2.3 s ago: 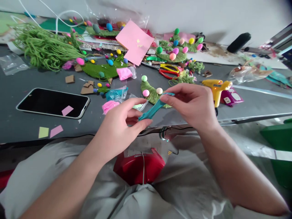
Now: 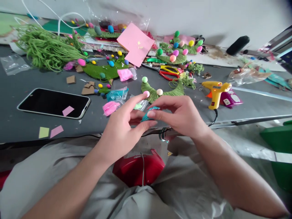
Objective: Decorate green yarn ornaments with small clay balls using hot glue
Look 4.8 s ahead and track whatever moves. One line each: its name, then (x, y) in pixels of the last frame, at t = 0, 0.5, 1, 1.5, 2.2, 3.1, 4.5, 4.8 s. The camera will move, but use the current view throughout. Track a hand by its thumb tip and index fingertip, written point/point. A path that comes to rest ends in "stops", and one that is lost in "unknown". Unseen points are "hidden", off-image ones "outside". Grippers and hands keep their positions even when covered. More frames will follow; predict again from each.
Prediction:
teal clay lump: (150, 114) (148, 113) (150, 112) (146, 122) (144, 111) (145, 112) (149, 116) (155, 104)
left hand: (154, 121)/(147, 95) (154, 119)/(147, 97) (156, 123)/(148, 94) (157, 126)/(148, 99) (137, 99)/(144, 98) (146, 113)/(144, 103) (150, 120)/(149, 115) (148, 114)/(148, 109)
right hand: (144, 115)/(148, 112) (144, 111)/(147, 112) (143, 118)/(145, 115) (147, 126)/(139, 112) (137, 124)/(134, 108) (140, 125)/(142, 112) (146, 122)/(149, 119) (161, 100)/(164, 97)

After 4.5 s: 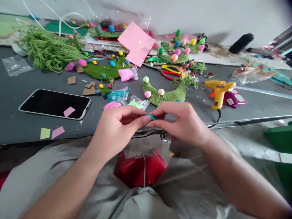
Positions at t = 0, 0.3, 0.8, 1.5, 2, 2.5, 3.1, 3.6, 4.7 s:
teal clay lump: (151, 117) (157, 104) (150, 114) (149, 113) (149, 112) (150, 107) (153, 106) (151, 107) (142, 127)
left hand: (152, 121)/(151, 116) (150, 115)/(150, 110) (156, 118)/(152, 113) (157, 122)/(151, 112) (158, 123)/(151, 105) (158, 123)/(147, 103) (158, 121)/(146, 100) (155, 118)/(145, 101) (150, 131)/(144, 110)
right hand: (148, 123)/(151, 120) (164, 101)/(166, 98) (152, 115)/(150, 113) (149, 114)/(150, 111) (147, 117)/(147, 104) (154, 104)/(157, 90) (156, 102)/(159, 95) (155, 98)/(159, 99) (149, 153)/(132, 117)

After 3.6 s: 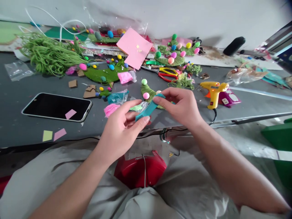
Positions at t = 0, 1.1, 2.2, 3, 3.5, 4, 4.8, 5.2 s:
teal clay lump: (150, 108) (141, 127) (115, 109) (139, 112) (131, 108) (132, 110) (135, 112) (131, 107)
small plastic bag of pink clay: (112, 109) (112, 109) (129, 122) (144, 127) (147, 122) (146, 121) (145, 125) (144, 125)
left hand: (153, 118)/(144, 102) (149, 130)/(143, 111) (129, 129)/(108, 96) (144, 134)/(135, 100) (144, 119)/(129, 100) (146, 125)/(133, 100) (149, 128)/(136, 102) (143, 118)/(133, 100)
right hand: (153, 100)/(156, 101) (148, 151)/(132, 118) (140, 122)/(138, 121) (149, 132)/(148, 126) (152, 127)/(153, 123) (155, 119)/(152, 119) (148, 130)/(147, 123) (149, 132)/(149, 123)

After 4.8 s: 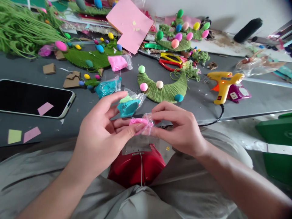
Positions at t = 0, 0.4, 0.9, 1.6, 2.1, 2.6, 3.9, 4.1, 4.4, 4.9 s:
teal clay lump: (128, 108) (122, 101) (111, 96) (117, 99) (109, 94) (115, 96) (120, 99) (127, 103) (130, 104) (131, 103)
small plastic bag of pink clay: (141, 124) (141, 123) (136, 117) (135, 117) (134, 112) (140, 114) (137, 119) (141, 122) (142, 123) (142, 125)
left hand: (147, 129)/(129, 94) (139, 116)/(125, 91) (128, 110)/(117, 90) (138, 116)/(124, 91) (130, 106)/(116, 88) (136, 115)/(119, 88) (136, 117)/(125, 91) (139, 123)/(131, 95) (145, 125)/(134, 96) (146, 123)/(135, 96)
right hand: (145, 131)/(144, 122) (146, 134)/(146, 121) (152, 122)/(152, 123) (144, 123)/(136, 116) (147, 123)/(153, 116) (162, 107)/(156, 109) (145, 129)/(142, 114) (145, 129)/(141, 118) (144, 128)/(140, 123) (147, 126)/(150, 128)

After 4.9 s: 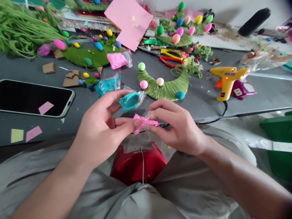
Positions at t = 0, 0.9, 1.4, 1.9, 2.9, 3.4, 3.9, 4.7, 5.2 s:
teal clay lump: (130, 101) (94, 85) (119, 99) (150, 116) (152, 128) (149, 124) (155, 119) (153, 120) (159, 115)
small plastic bag of pink clay: (141, 123) (114, 106) (107, 110) stops
small pink clay piece: (153, 123) (165, 102) (168, 103) (151, 112) (152, 134) (154, 125) (158, 118) (158, 116) (158, 115)
left hand: (146, 121)/(134, 93) (113, 105)/(95, 73) unknown
right hand: (147, 124)/(150, 126) (164, 106)/(154, 102) (163, 99)/(160, 104) (148, 132)/(135, 96) (161, 137)/(152, 132) (151, 136)/(145, 121) (154, 125)/(153, 113) (152, 130)/(147, 116) (168, 112)/(163, 104)

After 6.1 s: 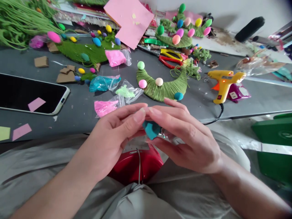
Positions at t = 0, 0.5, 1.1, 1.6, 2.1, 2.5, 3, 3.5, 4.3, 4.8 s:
teal clay lump: (151, 129) (154, 120) (156, 120) (151, 118) (149, 126) (166, 108) (154, 126) (151, 118) (154, 102) (145, 117)
small pink clay piece: hidden hidden (156, 125) hidden hidden hidden (155, 126) (155, 118) (155, 101) hidden
left hand: (152, 111)/(152, 110) (158, 126)/(159, 118) (156, 129)/(155, 125) (158, 134)/(156, 112) (157, 132)/(138, 116) (155, 129)/(143, 114) (157, 132)/(144, 115) (162, 134)/(145, 106) (159, 128)/(140, 98) (146, 113)/(138, 99)
right hand: (154, 144)/(144, 122) (154, 124)/(152, 110) (159, 115)/(160, 113) (149, 122)/(148, 106) (146, 126)/(141, 118) (178, 91)/(177, 89) (151, 117)/(153, 115) (145, 128)/(143, 111) (156, 108)/(152, 101) (143, 128)/(137, 98)

